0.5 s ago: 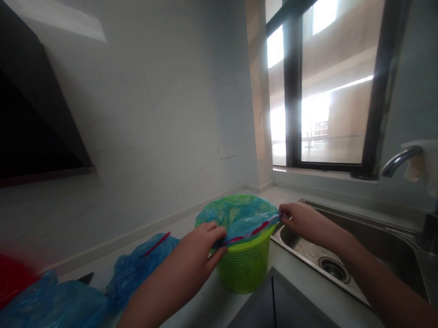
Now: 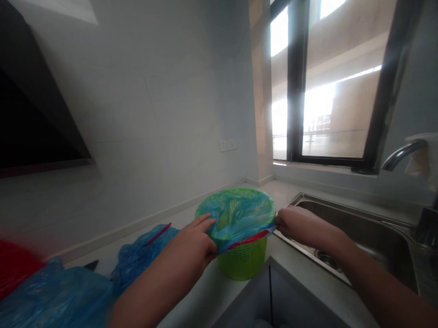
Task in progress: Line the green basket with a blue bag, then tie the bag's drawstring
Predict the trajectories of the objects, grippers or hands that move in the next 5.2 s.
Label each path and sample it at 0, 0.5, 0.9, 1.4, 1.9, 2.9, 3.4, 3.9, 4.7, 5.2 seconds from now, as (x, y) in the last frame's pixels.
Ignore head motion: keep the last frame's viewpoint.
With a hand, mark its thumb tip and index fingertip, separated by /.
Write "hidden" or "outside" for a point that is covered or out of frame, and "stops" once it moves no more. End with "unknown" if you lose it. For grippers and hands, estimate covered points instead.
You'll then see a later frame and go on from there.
right hand: (280, 226)/(284, 234) (278, 206)/(280, 215) (269, 213)/(271, 217) (271, 214)/(275, 219) (274, 195)/(277, 204) (279, 201)/(268, 194) (264, 208)/(263, 180) (268, 220)/(270, 231) (269, 209)/(279, 214) (277, 203)/(284, 213)

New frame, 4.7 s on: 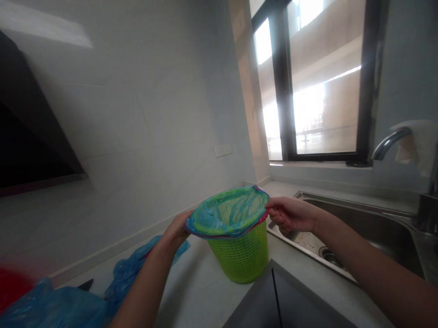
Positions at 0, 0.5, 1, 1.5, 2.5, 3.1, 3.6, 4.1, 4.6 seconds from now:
blue bag with red drawstring: (229, 214) (233, 216) (231, 219) (223, 224) (220, 223) (226, 223) (223, 227) (218, 211) (221, 214)
right hand: (265, 209)/(274, 213) (272, 202)/(279, 212) (267, 189)/(270, 193) (256, 217)/(241, 200) (253, 223)/(252, 225) (260, 194)/(255, 198) (239, 223)/(256, 220) (250, 171)/(253, 176) (252, 182)/(257, 190)

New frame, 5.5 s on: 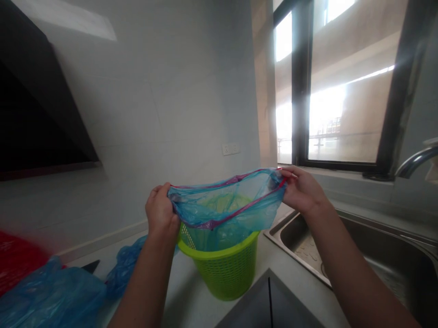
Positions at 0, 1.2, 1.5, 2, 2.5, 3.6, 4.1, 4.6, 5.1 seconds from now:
blue bag with red drawstring: (226, 211) (227, 207) (227, 208) (225, 210) (230, 210) (240, 232) (238, 229) (235, 229) (239, 228)
right hand: (280, 170)/(291, 173) (286, 176)/(289, 166) (287, 171)/(292, 163) (282, 177)/(283, 168) (291, 173)/(297, 169) (243, 203)/(241, 205) (235, 213)/(236, 208) (239, 199)/(235, 200) (237, 197)/(239, 194)

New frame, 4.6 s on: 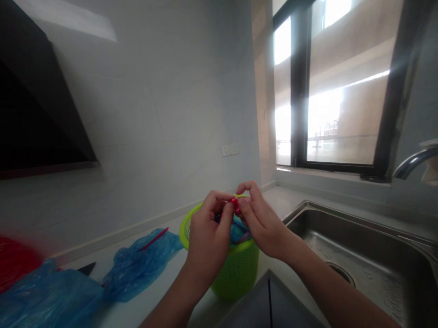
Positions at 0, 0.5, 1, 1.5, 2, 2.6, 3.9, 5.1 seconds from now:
blue bag with red drawstring: (237, 230) (241, 228) (233, 229) (226, 229) (226, 230) (227, 232) (224, 215) (230, 226)
left hand: (235, 203)/(235, 201) (243, 212)/(232, 219) (227, 201)/(228, 198) (225, 198)/(224, 203) (227, 205)/(224, 204) (229, 209)/(225, 209) (183, 185)/(177, 184) (253, 211)/(241, 195)
right hand: (240, 200)/(236, 200) (238, 197)/(241, 195) (241, 212)/(235, 218) (239, 211)/(223, 213) (235, 214)/(221, 213) (232, 211)/(230, 212) (270, 189)/(280, 199) (242, 204)/(240, 216)

